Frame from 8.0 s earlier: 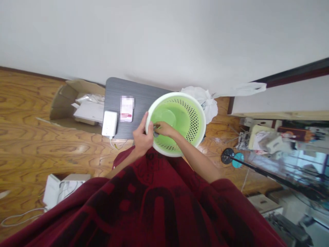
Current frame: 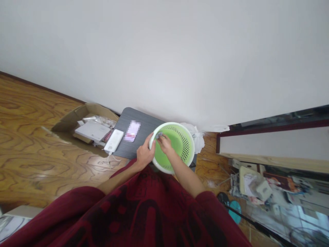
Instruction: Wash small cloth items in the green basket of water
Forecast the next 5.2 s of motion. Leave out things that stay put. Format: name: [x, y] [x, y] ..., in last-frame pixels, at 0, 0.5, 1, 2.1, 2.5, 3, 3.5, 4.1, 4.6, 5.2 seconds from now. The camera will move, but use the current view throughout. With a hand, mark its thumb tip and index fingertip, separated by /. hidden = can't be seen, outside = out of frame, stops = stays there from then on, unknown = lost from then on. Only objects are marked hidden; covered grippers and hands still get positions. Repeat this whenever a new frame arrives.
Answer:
small purple-grey cloth: [159, 136] [156, 145] [188, 129] [183, 127] [187, 150] [190, 151] [188, 158] [186, 157] [184, 168] [168, 168]
right hand: [159, 136]/[159, 134] [153, 148]/[151, 145] [189, 132]/[187, 127] [185, 129]/[182, 125] [191, 151]/[185, 147] [193, 153]/[189, 151] [189, 159]/[186, 160] [191, 160]/[185, 156] [187, 174]/[183, 166] [171, 174]/[166, 168]

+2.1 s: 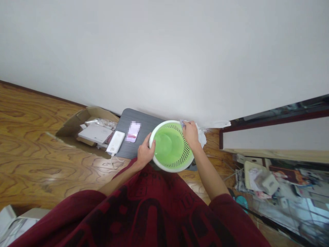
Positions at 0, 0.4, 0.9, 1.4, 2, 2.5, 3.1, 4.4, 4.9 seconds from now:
small purple-grey cloth: [183, 124] [188, 148] [191, 148] [189, 155] [188, 155] [186, 166] [170, 166] [173, 163] [167, 161]
left hand: [154, 141]/[150, 133] [154, 141]/[150, 134] [153, 141]/[149, 135] [153, 141]/[149, 134] [153, 141]/[149, 134] [153, 140]/[149, 134] [154, 139]/[152, 137] [157, 149]/[154, 151] [157, 148]/[154, 151]
right hand: [185, 126]/[181, 122] [192, 149]/[186, 145] [195, 150]/[190, 149] [191, 156]/[188, 158] [192, 157]/[186, 153] [189, 171]/[185, 163] [173, 173]/[168, 166] [176, 163]/[173, 163] [169, 162]/[164, 161]

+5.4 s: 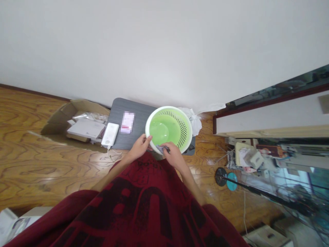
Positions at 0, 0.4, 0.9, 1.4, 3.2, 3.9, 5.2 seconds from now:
small purple-grey cloth: [162, 148] [185, 147] [192, 136] [190, 131] [189, 132] [183, 116] [190, 131]
left hand: [154, 136]/[151, 140] [154, 135]/[150, 138] [153, 134]/[142, 128] [149, 133]/[142, 126] [145, 134]/[138, 127] [146, 134]/[139, 127] [146, 134]/[141, 129]
right hand: [164, 149]/[159, 148] [187, 149]/[183, 145] [192, 137]/[190, 134] [191, 133]/[188, 130] [191, 133]/[187, 131] [186, 117]/[181, 114] [193, 133]/[189, 130]

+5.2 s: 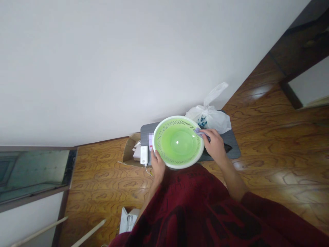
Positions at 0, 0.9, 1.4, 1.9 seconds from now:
small purple-grey cloth: [200, 132] [168, 117] [150, 137] [162, 119]
right hand: [203, 134]/[198, 131] [172, 117]/[168, 117] [154, 135]/[152, 137] [166, 118]/[163, 119]

